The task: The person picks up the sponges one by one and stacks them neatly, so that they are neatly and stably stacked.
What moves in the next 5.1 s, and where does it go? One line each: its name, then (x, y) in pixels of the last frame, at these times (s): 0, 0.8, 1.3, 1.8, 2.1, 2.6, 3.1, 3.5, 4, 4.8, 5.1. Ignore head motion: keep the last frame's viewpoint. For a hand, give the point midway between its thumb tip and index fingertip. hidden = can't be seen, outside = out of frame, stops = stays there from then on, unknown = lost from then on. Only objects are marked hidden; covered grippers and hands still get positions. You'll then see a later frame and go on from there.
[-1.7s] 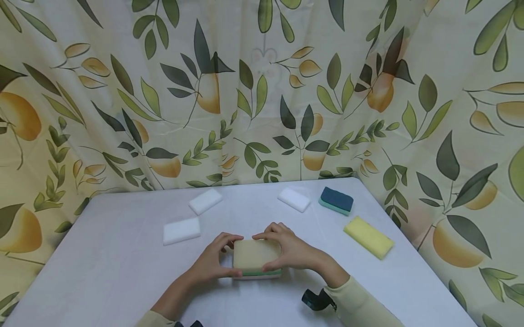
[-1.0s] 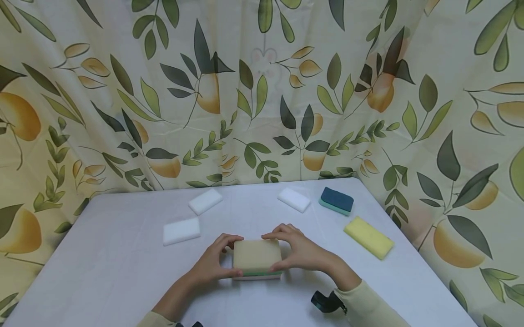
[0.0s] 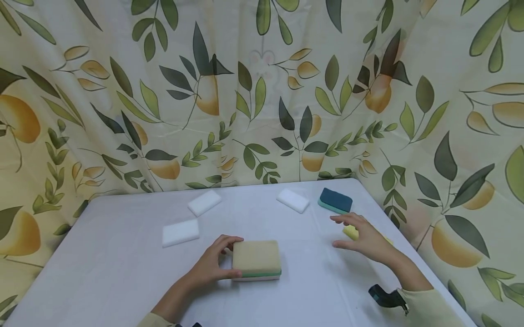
yellow sponge: (354, 233) (354, 233) (364, 236) (364, 237) (364, 237) (364, 237) (363, 236) (362, 236) (354, 234) (336, 229) (329, 228)
right hand: (340, 229) (376, 231) (376, 233) (375, 235) (375, 235) (375, 234) (372, 233) (369, 232) (360, 231) (342, 226) (335, 225)

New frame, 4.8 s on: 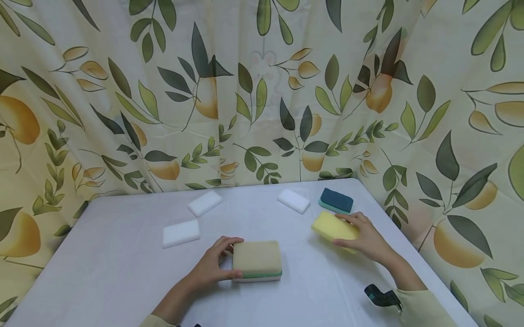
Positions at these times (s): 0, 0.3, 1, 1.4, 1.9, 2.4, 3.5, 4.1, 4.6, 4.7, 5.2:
yellow sponge: (337, 231) (329, 229) (313, 227) (304, 227) (295, 227) (285, 230) (270, 241) (263, 246) (259, 251) stops
right hand: (342, 226) (335, 225) (320, 225) (311, 226) (301, 227) (292, 230) (277, 240) (271, 245) (266, 249) stops

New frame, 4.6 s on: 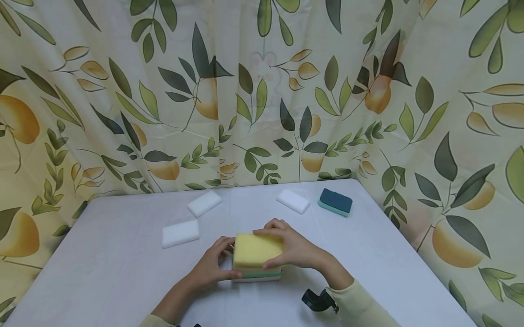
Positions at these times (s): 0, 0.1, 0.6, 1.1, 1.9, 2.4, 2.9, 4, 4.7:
right hand: (266, 249) (266, 250) (265, 251) (264, 251) (265, 251) (265, 251) (266, 251) (336, 197) (353, 199)

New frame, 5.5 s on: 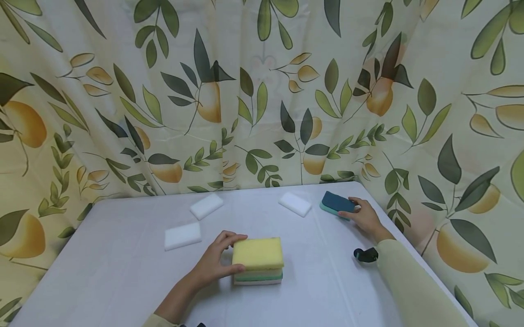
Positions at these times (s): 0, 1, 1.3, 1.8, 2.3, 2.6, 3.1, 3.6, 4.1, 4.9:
blue and green scouring sponge: (337, 205) (337, 208) (336, 209) (328, 207) (318, 207) (309, 207) (296, 212) (288, 219) (279, 224) (266, 236)
right hand: (353, 204) (351, 207) (349, 208) (342, 205) (333, 206) (324, 206) (310, 210) (302, 217) (293, 223) (280, 233)

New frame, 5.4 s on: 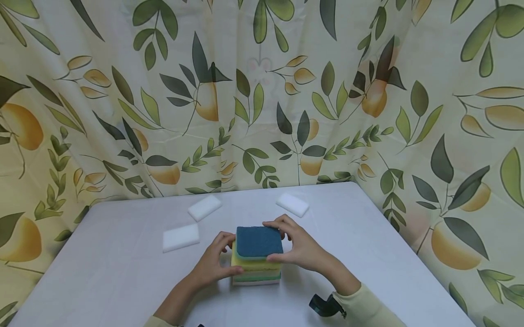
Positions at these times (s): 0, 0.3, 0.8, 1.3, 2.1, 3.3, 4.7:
right hand: (272, 240) (271, 242) (271, 243) (271, 244) (272, 244) (297, 203) (307, 205)

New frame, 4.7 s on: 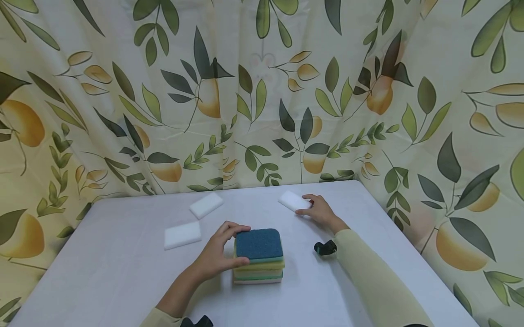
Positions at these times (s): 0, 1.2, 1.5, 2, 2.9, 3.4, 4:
white sponge: (294, 203) (294, 204) (292, 204) (282, 206) (273, 211) (269, 218) (259, 236)
right hand: (309, 203) (307, 204) (305, 205) (295, 207) (287, 212) (282, 219) (272, 236)

